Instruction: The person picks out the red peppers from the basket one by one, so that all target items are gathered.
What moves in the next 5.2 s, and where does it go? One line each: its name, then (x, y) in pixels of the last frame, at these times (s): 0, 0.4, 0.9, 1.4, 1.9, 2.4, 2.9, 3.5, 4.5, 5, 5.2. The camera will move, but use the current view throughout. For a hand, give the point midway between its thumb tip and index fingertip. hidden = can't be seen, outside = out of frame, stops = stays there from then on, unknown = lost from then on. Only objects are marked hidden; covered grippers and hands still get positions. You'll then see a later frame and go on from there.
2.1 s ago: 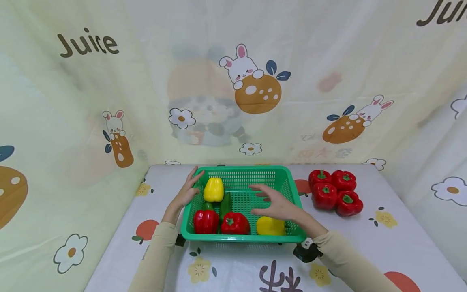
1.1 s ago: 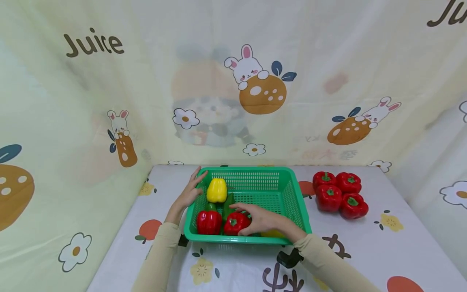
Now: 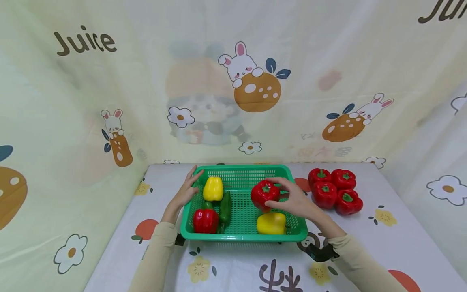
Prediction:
red bell pepper: (265, 195) (281, 188) (309, 186) (326, 202) (329, 211) stops
right hand: (273, 190) (290, 183) (317, 180) (332, 198) (334, 207) (334, 208) (335, 195) (305, 190) (241, 199) (217, 204) (215, 207)

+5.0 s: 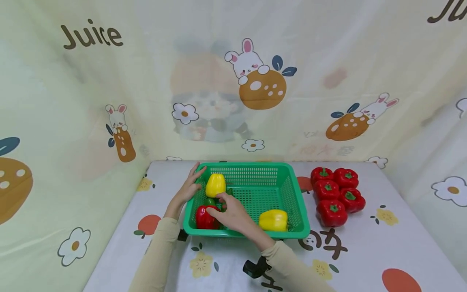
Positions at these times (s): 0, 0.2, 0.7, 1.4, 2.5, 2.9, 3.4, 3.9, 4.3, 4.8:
red bell pepper: (208, 217) (208, 217) (208, 217) (208, 217) (236, 207) (252, 203) (275, 195) (310, 189) (339, 188) (358, 196)
right hand: (220, 201) (218, 204) (217, 206) (217, 206) (245, 201) (261, 198) (285, 191) (320, 186) (348, 185) (368, 191)

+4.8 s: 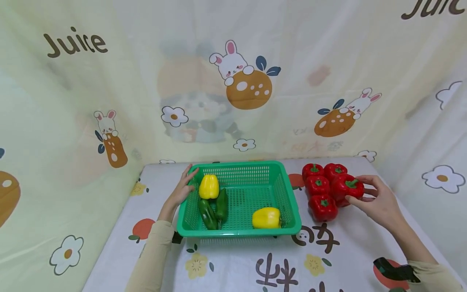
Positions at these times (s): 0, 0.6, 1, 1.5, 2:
red bell pepper: (347, 190) (354, 203) (353, 209) (351, 213) (349, 215)
right hand: (356, 185) (362, 199) (360, 205) (357, 210) (355, 211)

